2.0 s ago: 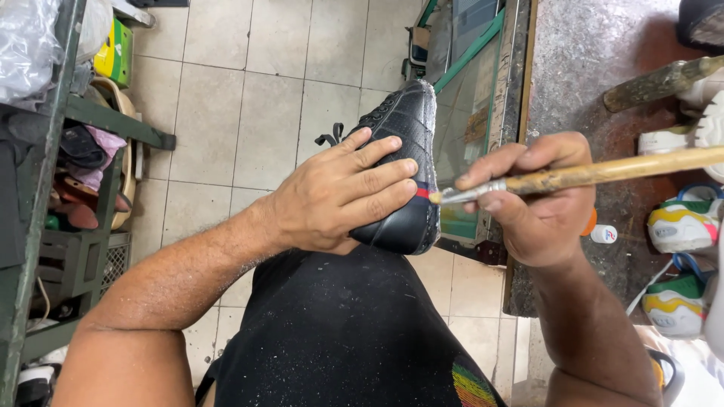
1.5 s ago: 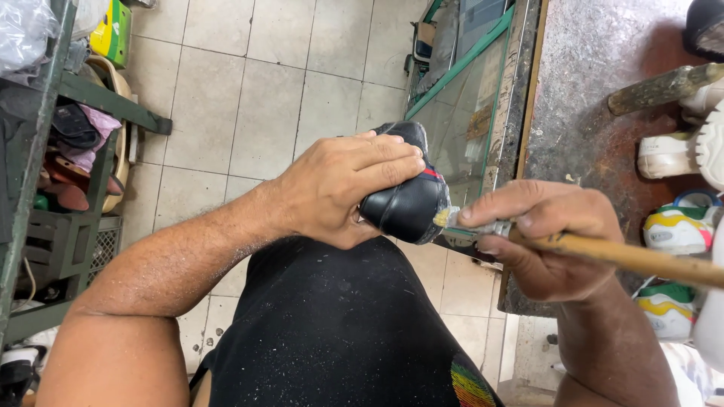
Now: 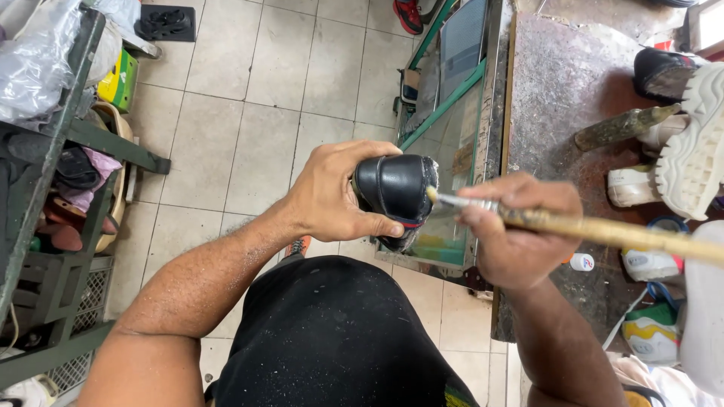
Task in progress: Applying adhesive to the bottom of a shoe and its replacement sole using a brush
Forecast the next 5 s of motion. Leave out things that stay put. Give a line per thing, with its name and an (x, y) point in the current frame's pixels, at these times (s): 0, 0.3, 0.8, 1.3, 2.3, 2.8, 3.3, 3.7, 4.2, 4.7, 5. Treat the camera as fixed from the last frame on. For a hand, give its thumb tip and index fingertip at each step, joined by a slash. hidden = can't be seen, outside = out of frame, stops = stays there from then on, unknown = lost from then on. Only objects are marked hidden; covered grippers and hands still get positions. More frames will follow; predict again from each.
black leather sneaker: (396, 194) (395, 199) (395, 182) (379, 180) (357, 115) (408, 154) (471, 202) (493, 212) (483, 223) (478, 229) (474, 229)
long wooden-handled brush: (583, 227) (577, 234) (557, 185) (531, 167) (691, 295) (697, 308) (672, 327) (697, 268) (705, 248) (658, 286) (638, 311)
left hand: (403, 231)/(403, 158) (405, 238)/(406, 164) (364, 257)/(407, 210) (361, 232)/(392, 193) (337, 62)/(352, 59) (413, 106)/(413, 89) (498, 170)/(494, 139) (522, 195)/(522, 153) (507, 215)/(514, 164) (516, 195)/(512, 159) (516, 180)/(511, 153)
right hand: (472, 208)/(513, 209) (465, 225)/(503, 221) (462, 203)/(487, 197) (452, 192)/(472, 178) (594, 252)/(597, 248) (587, 254)/(595, 255) (675, 302)/(663, 302) (605, 234)/(623, 231) (607, 219)/(624, 224) (566, 248)/(590, 251) (533, 266)/(548, 272)

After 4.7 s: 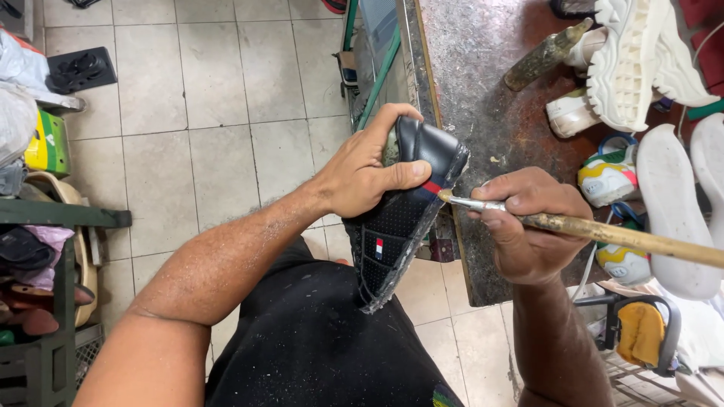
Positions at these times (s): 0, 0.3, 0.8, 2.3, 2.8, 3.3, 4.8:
black leather sneaker: (402, 213) (401, 213) (402, 214) (397, 211) (403, 217) (390, 227) (381, 232)
long wooden-handled brush: (588, 228) (576, 259) (561, 262) (593, 291) (587, 241) (558, 230) (541, 247)
left hand: (424, 168)/(420, 126) (422, 150)/(419, 120) (421, 141)/(415, 123) (412, 186)/(411, 132) (394, 250)/(399, 171) (380, 260)/(385, 193) (371, 258)/(376, 195)
right hand: (490, 210)/(515, 207) (466, 237)/(481, 240) (456, 249)/(470, 255) (473, 225)/(491, 238) (486, 218)/(511, 215) (476, 229)/(496, 226) (457, 256)/(480, 240)

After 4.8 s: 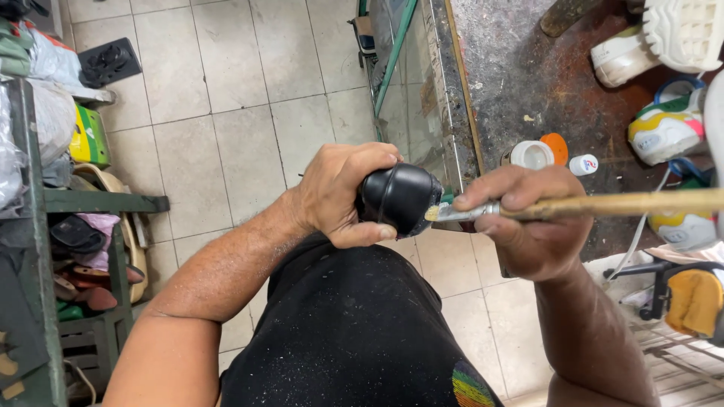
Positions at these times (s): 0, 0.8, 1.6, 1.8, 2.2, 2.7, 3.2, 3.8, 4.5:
black leather sneaker: (400, 200) (376, 216) (352, 216) (345, 225) (329, 195) (331, 147) (297, 147) (303, 152) (312, 144)
long wooden-handled brush: (583, 206) (567, 181) (711, 168) (719, 162) (702, 183) (555, 183) (531, 123) (488, 168) (445, 169)
left hand: (392, 227)/(394, 160) (359, 123)/(381, 110) (325, 183)/(342, 174) (324, 182)/(342, 173) (318, 152)/(334, 151) (324, 126)/(320, 83) (292, 133)/(292, 67) (297, 136)/(293, 72) (300, 132)/(295, 75)
right hand: (484, 221)/(511, 203) (424, 182)/(447, 185) (552, 159)/(558, 148) (566, 153)/(578, 145) (596, 158)/(613, 155) (513, 183)/(519, 157) (414, 106)/(440, 104) (380, 148)/(408, 144) (369, 171)/(382, 170)

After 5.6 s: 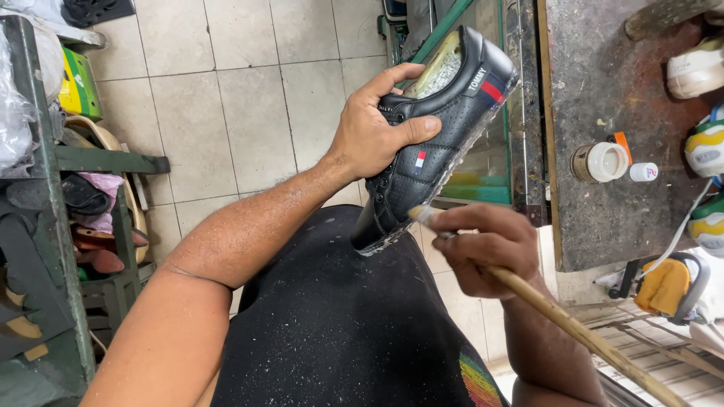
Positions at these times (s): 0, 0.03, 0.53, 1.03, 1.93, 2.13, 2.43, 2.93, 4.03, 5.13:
black leather sneaker: (436, 140) (437, 140) (430, 161) (429, 172) (428, 168) (431, 164) (437, 155) (437, 141) (448, 125) (441, 143)
long wooden-handled brush: (549, 310) (550, 306) (679, 223) outside (656, 236) (607, 272) (590, 265) (556, 285) (579, 234) (633, 217)
left hand: (436, 126)/(423, 73) (436, 127)/(424, 73) (437, 157)/(435, 86) (436, 175)/(442, 101) (441, 165)/(444, 95) (448, 157)/(446, 93) (441, 146)/(445, 92) (442, 128)/(432, 75) (446, 112)/(431, 56) (441, 134)/(432, 64)
right hand: (444, 233)/(454, 243) (443, 234)/(453, 243) (557, 156)/(581, 178) (587, 163)/(618, 166) (529, 196)/(554, 204) (476, 223)/(493, 229) (475, 223)/(486, 229) (443, 243)/(451, 248) (474, 194)/(495, 200) (495, 165)/(515, 183)

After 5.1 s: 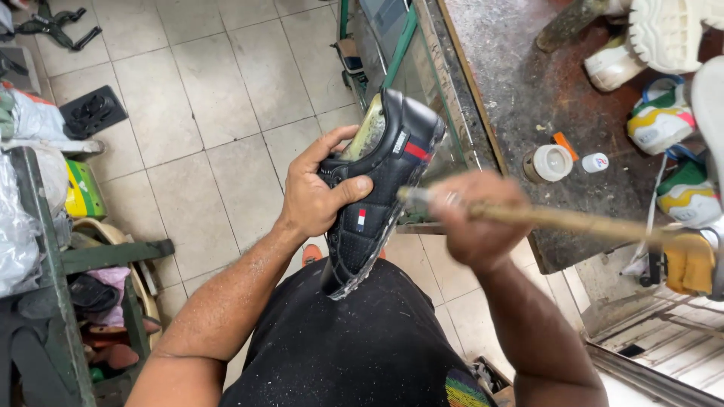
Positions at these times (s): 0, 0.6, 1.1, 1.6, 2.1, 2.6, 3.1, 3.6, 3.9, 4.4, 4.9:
black leather sneaker: (379, 190) (365, 195) (352, 195) (360, 192) (403, 156) (394, 157) (373, 161) (368, 158) (377, 163) (364, 157) (366, 155)
long wooden-handled brush: (560, 220) (582, 221) (714, 182) (703, 173) (604, 212) (557, 204) (516, 228) (507, 256) (533, 174) (503, 307) (495, 307)
left hand: (375, 183)/(355, 126) (346, 159)/(338, 130) (317, 189)/(347, 188) (336, 188)/(350, 177) (397, 149)/(388, 138) (386, 162)/(361, 138) (368, 162)/(332, 132) (363, 155)/(333, 131) (375, 169)/(336, 130) (362, 153)/(328, 129) (363, 153)/(325, 124)
right hand: (432, 199)/(454, 210) (466, 221)/(487, 228) (578, 163)/(585, 155) (607, 158)/(624, 157) (577, 224)/(585, 208) (465, 199)/(477, 198) (442, 220)/(454, 216) (412, 252)/(426, 249) (456, 164)/(479, 166) (406, 272)/(419, 274) (404, 264)/(417, 267)

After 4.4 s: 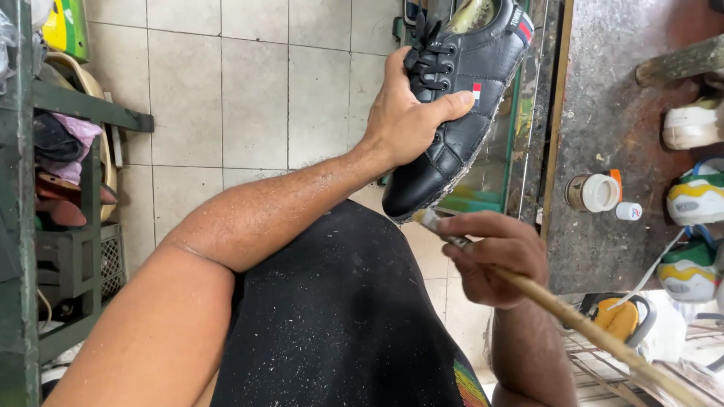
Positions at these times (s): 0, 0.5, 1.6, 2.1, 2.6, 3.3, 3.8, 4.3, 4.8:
black leather sneaker: (455, 104) (455, 102) (465, 117) (453, 136) (443, 157) (451, 129) (417, 124) (431, 133) (438, 133)
long wooden-handled brush: (560, 310) (548, 306) (613, 286) (695, 238) outside (579, 229) (597, 289) outside outside
left hand: (466, 97)/(423, 56) (463, 97)/(421, 48) (469, 124)/(443, 63) (440, 143)/(438, 90) (426, 163)/(440, 94) (443, 143)/(426, 88) (426, 104)/(405, 87) (452, 109)/(414, 111) (446, 112)/(427, 107)
right hand: (460, 240)/(476, 247) (460, 231)/(475, 240) (503, 201)/(522, 211) (588, 150)/(618, 171) (637, 151)/(677, 162) (490, 196)/(508, 222) (470, 226)/(471, 239) (627, 194)/(640, 188) (663, 200)/(668, 204)

